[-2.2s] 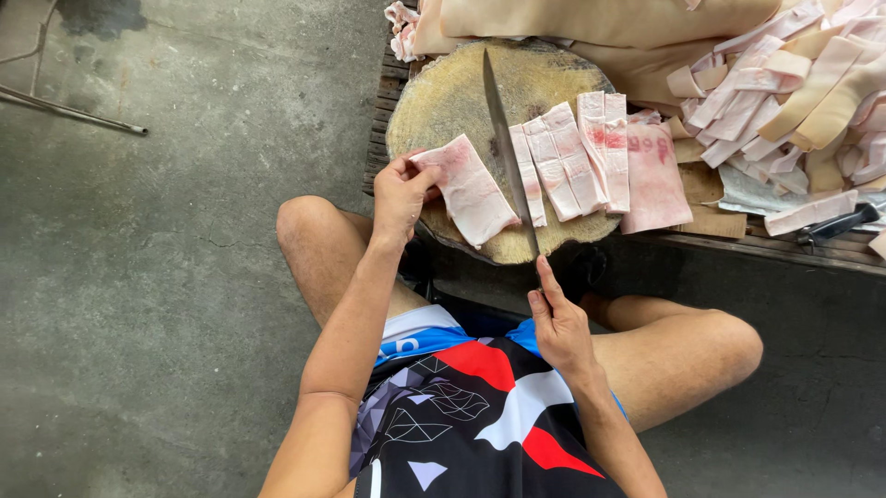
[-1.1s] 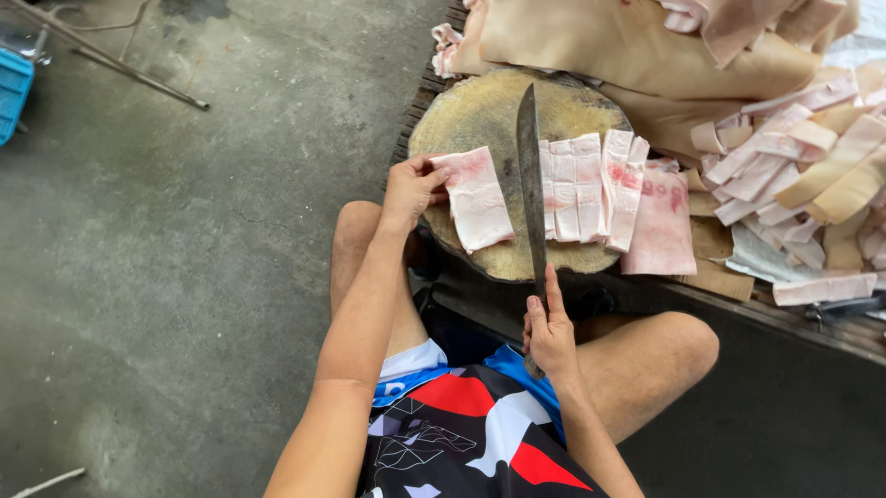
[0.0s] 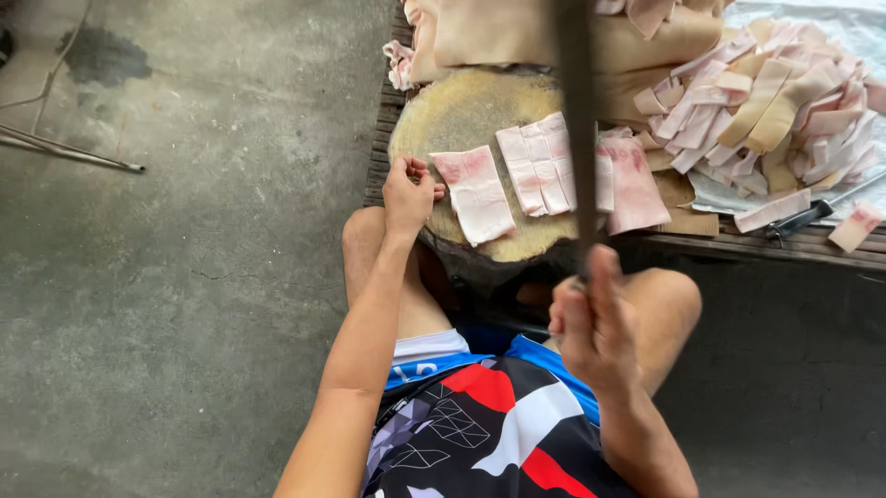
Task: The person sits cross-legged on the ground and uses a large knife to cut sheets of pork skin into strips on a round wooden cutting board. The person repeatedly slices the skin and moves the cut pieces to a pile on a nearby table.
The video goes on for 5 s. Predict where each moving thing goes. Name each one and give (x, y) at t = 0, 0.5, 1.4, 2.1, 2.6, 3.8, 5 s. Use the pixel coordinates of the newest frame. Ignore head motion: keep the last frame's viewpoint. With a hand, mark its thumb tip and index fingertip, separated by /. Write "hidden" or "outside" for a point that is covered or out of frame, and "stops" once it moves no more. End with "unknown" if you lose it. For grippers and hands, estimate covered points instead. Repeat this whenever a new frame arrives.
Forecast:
large knife: (581, 125) (472, 177) (590, 167) (684, 195) (706, 206) (749, 204) (695, 196)
small pink pork skin piece: (473, 194) (465, 199) (505, 175) hidden hidden hidden hidden
bunch of pork skin strips: (550, 166) (550, 166) (550, 166) (595, 164) (580, 172) (682, 77) hidden
pink pork skin sheet with red stamp: (634, 183) (634, 183) (634, 183) (634, 183) (634, 183) (634, 183) (530, 164)
left hand: (428, 173)/(424, 167) (446, 166)/(429, 152) (480, 179)/(507, 128) (595, 169)/(606, 159) (597, 169)/(607, 165) (719, 70)/(697, 79) (523, 88)/(522, 68)
right hand: (564, 303)/(601, 256) (495, 284)/(497, 247) (588, 268)/(608, 228) (650, 283)/(678, 256) (665, 286)/(694, 265) (693, 282)/(719, 264) (659, 283)/(689, 251)

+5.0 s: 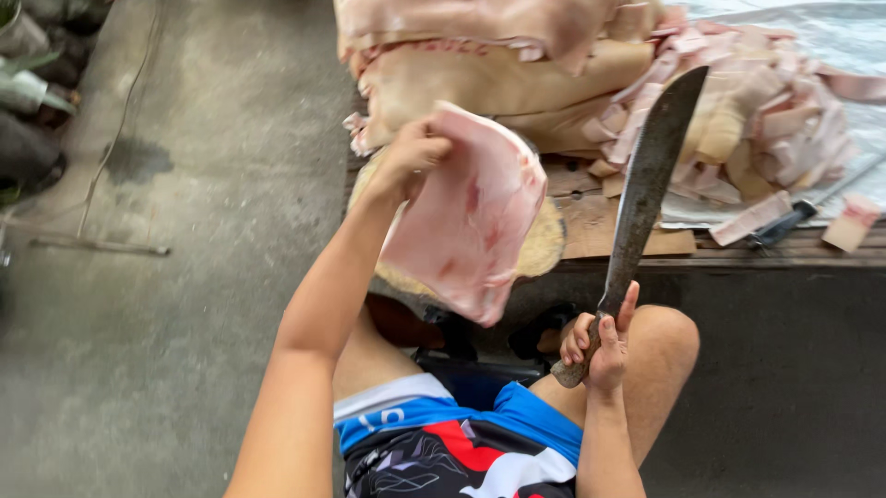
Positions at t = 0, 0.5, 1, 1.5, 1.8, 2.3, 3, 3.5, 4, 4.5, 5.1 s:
large knife: (631, 228) (524, 237) (529, 233) (536, 231) (479, 217) (460, 197) (476, 213) (443, 210) (455, 236) (445, 220) (510, 181)
pink pork skin sheet with red stamp: (465, 214) (431, 230) (442, 224) (459, 233) (430, 242) (426, 240) (412, 243) (428, 245) stops
left hand: (448, 148)/(449, 129) (404, 267)/(376, 264) (403, 240)/(379, 224) (432, 245)/(433, 210) (391, 240)/(392, 221) (385, 239)/(389, 218) (383, 238)/(388, 221) (400, 231)/(406, 218) (400, 229)/(405, 214) (421, 242)/(392, 204) (381, 233)/(384, 224)
right hand: (608, 320)/(636, 284) (537, 305)/(547, 272) (552, 294)/(553, 263) (545, 295)/(557, 260) (511, 310)/(514, 272) (487, 304)/(495, 261) (496, 299)/(501, 264) (474, 301)/(477, 261) (475, 313)/(476, 279) (463, 307)/(463, 273) (483, 342)/(493, 310)

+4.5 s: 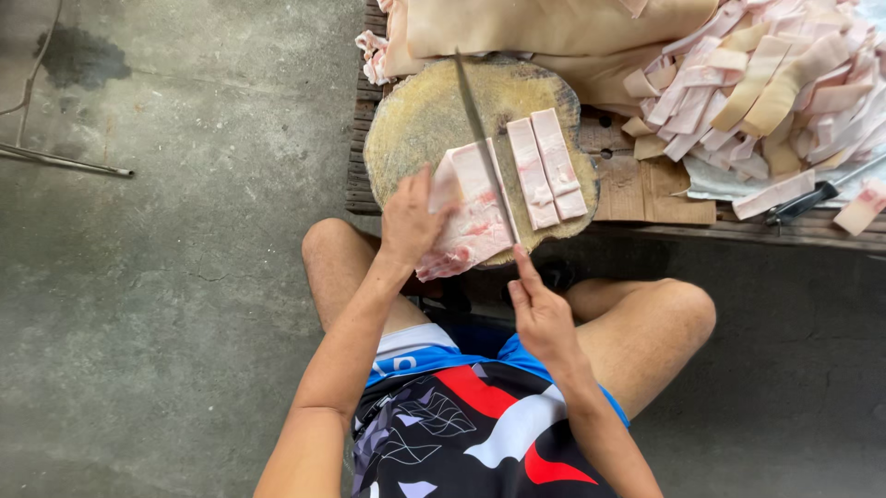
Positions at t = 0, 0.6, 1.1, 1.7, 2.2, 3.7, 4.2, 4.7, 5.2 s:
large knife: (500, 185) (604, 150) (493, 201) (553, 188) (500, 197) (513, 149) (491, 194) (456, 200) (482, 195)
pink pork skin sheet with red stamp: (468, 210) (463, 211) (442, 216) (474, 195) (464, 210) (459, 200) (447, 203) (452, 205) (457, 212)
bunch of pork skin strips: (547, 167) (547, 167) (547, 167) (579, 152) (540, 160) stops
left hand: (459, 206)/(428, 160) (413, 192)/(416, 182) (419, 178)/(427, 175) (488, 161)/(473, 133) (415, 203)/(401, 189) (413, 192)/(414, 179) (413, 199)/(416, 184) (416, 198)/(415, 189) (418, 201)/(419, 192)
right hand: (513, 283)/(518, 247) (547, 327)/(575, 299) (514, 279)/(518, 243) (567, 271)/(576, 233) (519, 291)/(525, 256) (538, 303)/(549, 260) (519, 293)/(523, 258) (480, 291)/(481, 255) (499, 304)/(504, 269)

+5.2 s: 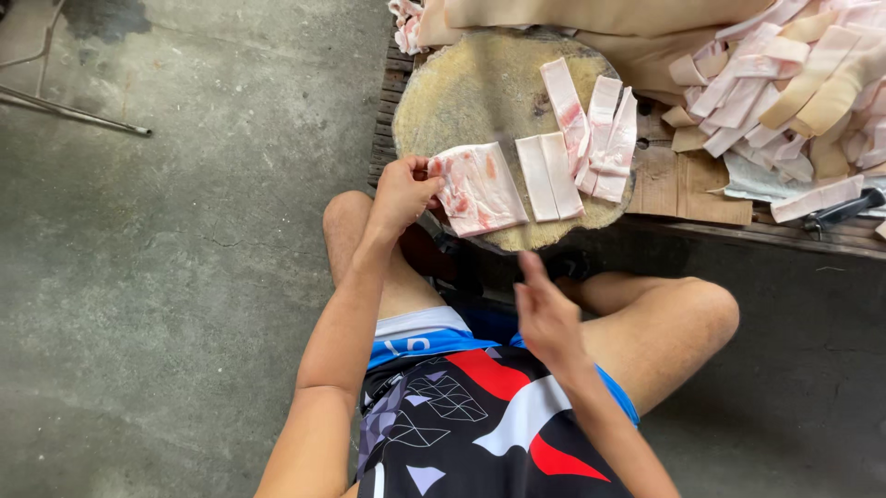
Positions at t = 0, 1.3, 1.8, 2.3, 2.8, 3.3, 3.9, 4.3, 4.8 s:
large knife: (509, 173) (491, 212) (465, 170) (523, 185) (529, 182) (534, 184) (538, 195) (535, 209) (528, 202)
pink pork skin sheet with red stamp: (479, 190) (439, 194) (455, 203) (462, 189) (493, 180) (456, 174) (431, 179) (447, 188) (441, 184)
left hand: (440, 177)/(441, 167) (443, 182)/(444, 167) (458, 191)/(463, 187) (447, 179)/(455, 169) (495, 176)/(464, 148) (455, 160)/(458, 138) (417, 150)/(443, 137) (447, 189)/(457, 150) (426, 144)/(444, 159)
right hand: (519, 287)/(528, 252) (517, 315)/(524, 275) (488, 262)/(497, 220) (536, 260)/(554, 218) (535, 254)/(556, 213) (527, 266)/(564, 213) (549, 258)/(554, 261) (549, 263)/(533, 285) (558, 255)/(541, 280)

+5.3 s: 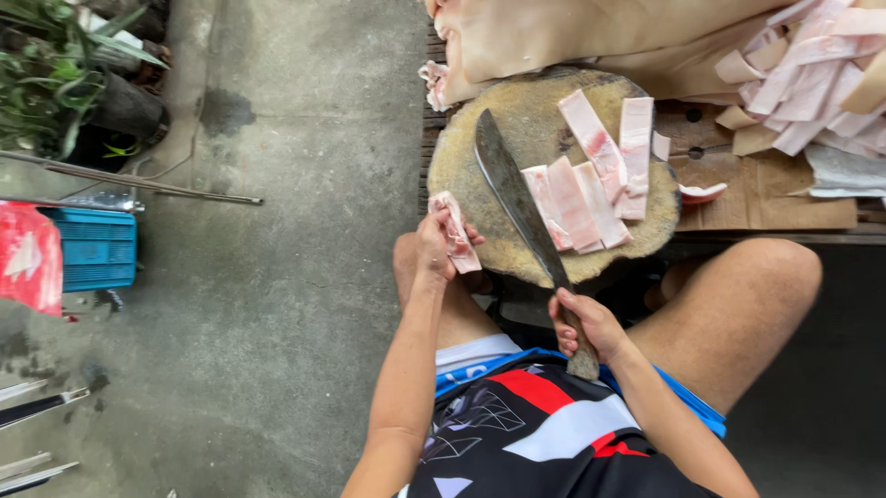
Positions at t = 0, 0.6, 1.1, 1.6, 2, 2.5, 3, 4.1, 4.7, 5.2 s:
large knife: (537, 238) (712, 160) (746, 144) outside outside outside outside outside (855, 68) outside
bunch of pork skin strips: (592, 177) (576, 199) (571, 186) (775, 11) hidden hidden hidden hidden hidden hidden
curled pork skin strip: (700, 192) (700, 192) (700, 192) (700, 192) (669, 170) hidden hidden hidden hidden hidden
left hand: (441, 211)/(456, 210) (501, 256)/(615, 222) (562, 206)/(615, 175) (836, 16)/outside (685, 201)/(664, 200) outside outside outside outside outside
right hand: (562, 292)/(556, 314) (681, 262)/(675, 277) (698, 250)/(691, 264) (835, 169)/(806, 189) (813, 169)/(793, 185) (840, 148)/(816, 163) (807, 146)/(790, 160) (702, 88)/(697, 107) (786, 176)/(775, 195) (841, 262)/(824, 267)

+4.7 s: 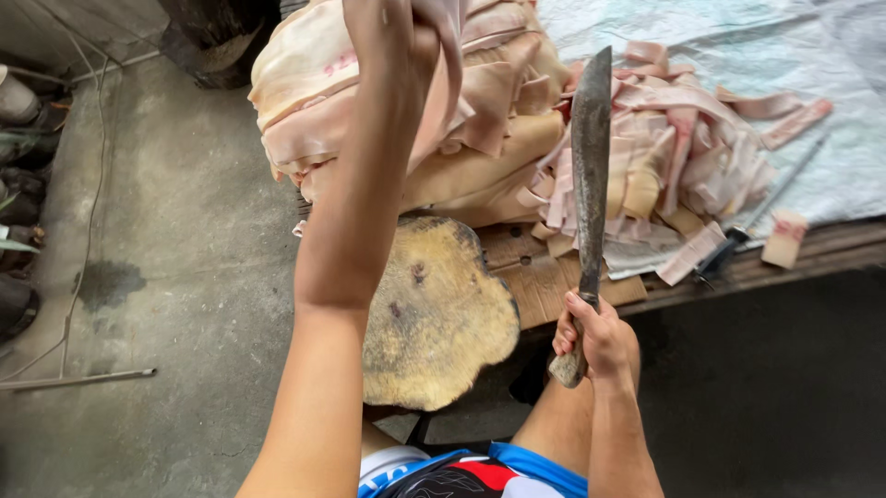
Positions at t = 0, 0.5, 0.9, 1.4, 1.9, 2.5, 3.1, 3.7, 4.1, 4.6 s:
large knife: (590, 214) (654, 261) (514, 330) (446, 341) (597, 392) (426, 335) (434, 345) (439, 316) (388, 344) (400, 329)
long pork skin sheet: (436, 69) (406, 123) (377, 337) (349, 357) (355, 356) (329, 376) stops
irregular pork skin end piece: hidden hidden hidden hidden hidden (452, 291) (433, 307) stops
left hand: outside (334, 128)/(321, 107) (311, 389)/(304, 359) (332, 363)/(340, 347) (312, 379)/(323, 365) (305, 350)/(318, 339) (306, 369)/(314, 351) (317, 362)/(325, 349) stops
right hand: (570, 294)/(570, 308) (619, 361)/(612, 365) (522, 417)/(524, 423) (474, 414)/(484, 363) (527, 491)/(506, 450) (465, 431)/(464, 391) outside/(443, 483) (465, 412)/(468, 372) (421, 420)/(417, 383) (438, 424)/(434, 391)

